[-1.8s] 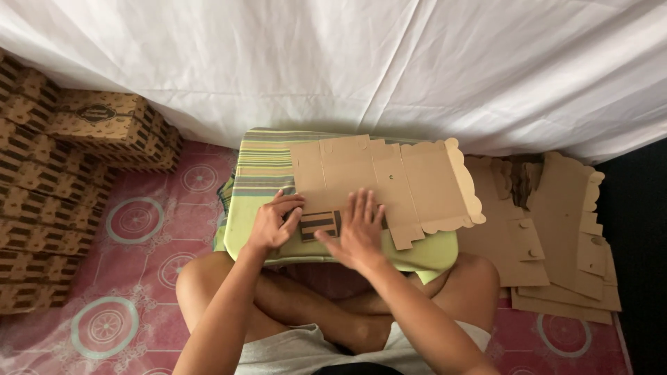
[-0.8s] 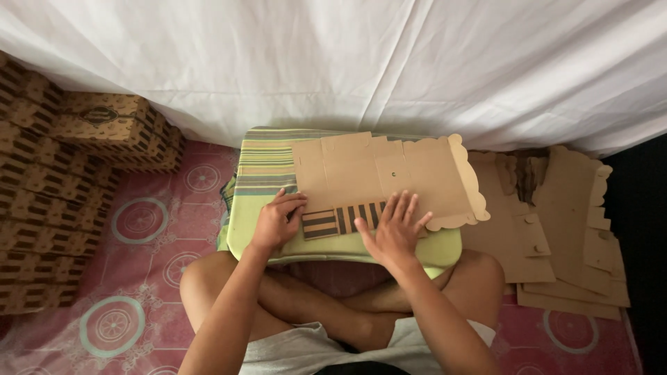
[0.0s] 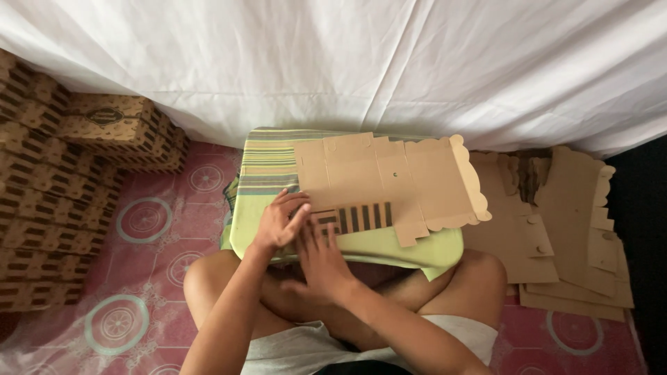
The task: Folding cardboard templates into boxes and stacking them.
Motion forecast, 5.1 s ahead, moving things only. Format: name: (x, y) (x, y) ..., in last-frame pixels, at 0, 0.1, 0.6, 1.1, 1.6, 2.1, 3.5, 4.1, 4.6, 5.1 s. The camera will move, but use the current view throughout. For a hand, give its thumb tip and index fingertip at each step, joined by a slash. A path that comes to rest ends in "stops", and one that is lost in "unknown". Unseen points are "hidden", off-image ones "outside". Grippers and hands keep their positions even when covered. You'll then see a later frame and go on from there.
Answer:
brown cardboard box template with striped flaps: (388, 185) (388, 186) (380, 183) (375, 177) (372, 178) stops
left hand: (308, 207)/(312, 203) (317, 215)/(312, 201) (293, 205)/(291, 206) (369, 212)/(364, 188) (363, 205)/(355, 187) (362, 199)/(352, 175) (365, 195)/(347, 171) (360, 193)/(347, 172) stops
right hand: (281, 288)/(295, 230) (285, 305)/(293, 251) (353, 292)/(377, 253) (348, 285)/(374, 243) (347, 272)/(370, 231) (329, 263)/(367, 211) (350, 260)/(378, 201) (350, 264)/(373, 199) (343, 270)/(362, 207) (349, 260)/(372, 199)

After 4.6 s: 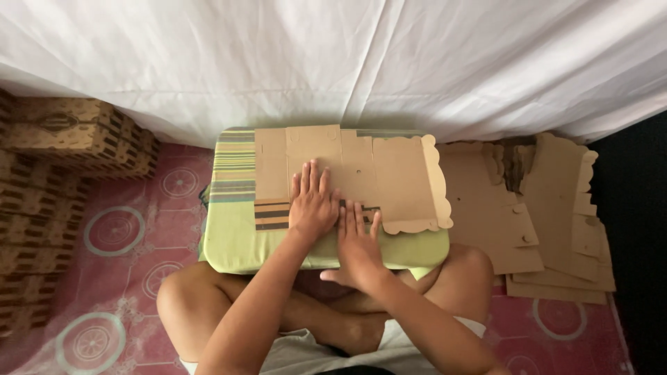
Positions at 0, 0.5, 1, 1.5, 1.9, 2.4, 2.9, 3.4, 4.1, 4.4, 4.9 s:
brown cardboard box template with striped flaps: (350, 178) (350, 175) (350, 177) (350, 176) (351, 177) (349, 177) (349, 177) (350, 179) (331, 181) (319, 187) (314, 182)
left hand: (337, 192)/(327, 171) (338, 192)/(327, 171) (339, 191)/(327, 171) (339, 192)/(326, 171) (340, 191)/(327, 171) (339, 191)/(326, 171) (338, 192)/(326, 170) (339, 192)/(326, 170) (319, 196)/(306, 172) (309, 213)/(301, 189) (359, 221)/(345, 183)
right hand: (326, 277)/(343, 209) (332, 265)/(353, 201) (329, 274)/(353, 212) (340, 271)/(359, 210) (338, 275)/(353, 213) (339, 265)/(353, 200) (332, 271)/(343, 206) (330, 263)/(351, 204) (354, 290)/(384, 243) (371, 279)/(407, 239) (375, 255)/(411, 217)

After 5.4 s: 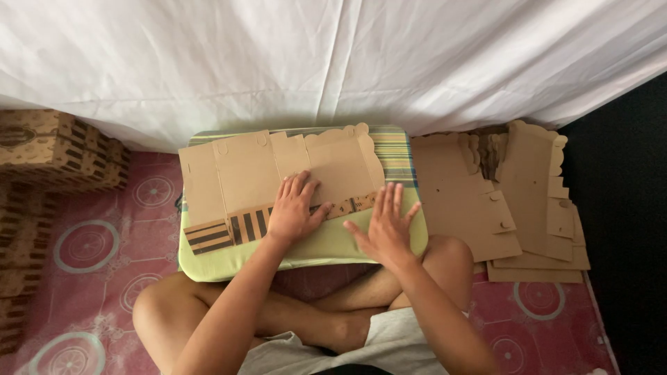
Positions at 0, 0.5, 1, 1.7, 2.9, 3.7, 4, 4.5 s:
right hand: (344, 220)/(380, 191) (301, 245)/(340, 203) (301, 282)/(316, 227) (339, 217)/(382, 187) (362, 210)/(400, 183) (297, 251)/(333, 206) (299, 281)/(313, 228) (349, 214)/(388, 186)

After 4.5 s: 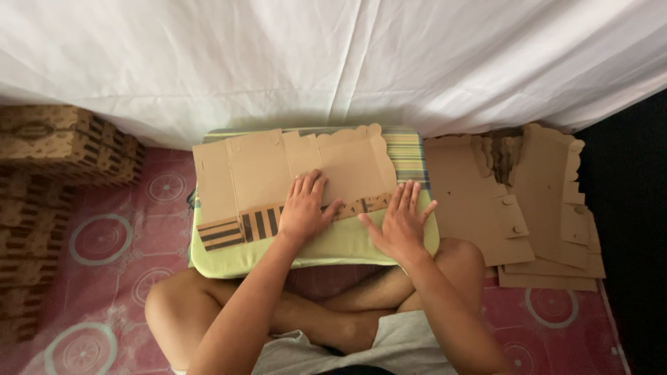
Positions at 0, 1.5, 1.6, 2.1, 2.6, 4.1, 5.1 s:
brown cardboard box template with striped flaps: (295, 184) (297, 186) (301, 186) (323, 202) (304, 216) (302, 184) (313, 210)
left hand: (341, 202)/(325, 180) (236, 257)/(223, 240) (268, 268)/(257, 256) (284, 265)/(260, 244) (254, 287)/(233, 268) (312, 231)/(309, 230) (348, 245)/(338, 204)
right hand: (360, 215)/(400, 187) (356, 298)/(357, 284) (345, 306)/(345, 289) (349, 288)/(346, 292) (343, 296)/(349, 302) (357, 285)/(363, 259) (373, 210)/(402, 176)

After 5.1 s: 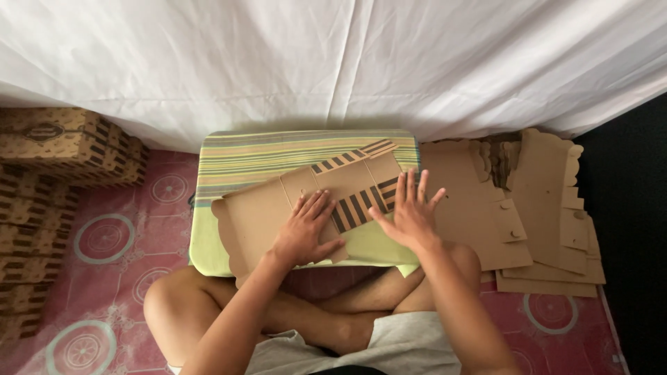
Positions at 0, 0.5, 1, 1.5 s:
right hand: (369, 208)/(398, 175) (318, 249)/(342, 201) (367, 225)/(380, 186) (352, 213)/(384, 178)

